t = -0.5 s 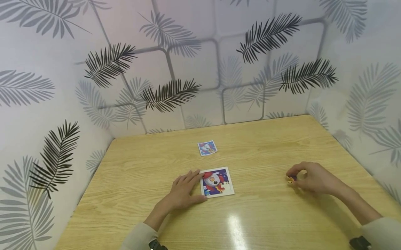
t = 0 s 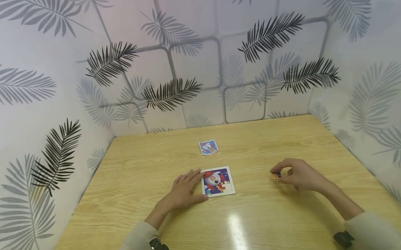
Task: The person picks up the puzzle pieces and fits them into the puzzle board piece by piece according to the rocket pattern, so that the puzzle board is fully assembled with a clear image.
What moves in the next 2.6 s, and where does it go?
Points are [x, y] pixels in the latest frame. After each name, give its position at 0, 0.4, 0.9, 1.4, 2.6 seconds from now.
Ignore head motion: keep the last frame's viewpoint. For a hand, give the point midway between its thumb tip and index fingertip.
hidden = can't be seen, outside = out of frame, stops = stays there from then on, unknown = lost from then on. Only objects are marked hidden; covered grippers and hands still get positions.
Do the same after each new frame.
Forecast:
small purple and orange puzzle piece: [276, 176] [257, 173] [245, 175] [231, 185] [224, 188]
right hand: [270, 173] [253, 171] [241, 172] [230, 181] [224, 184]

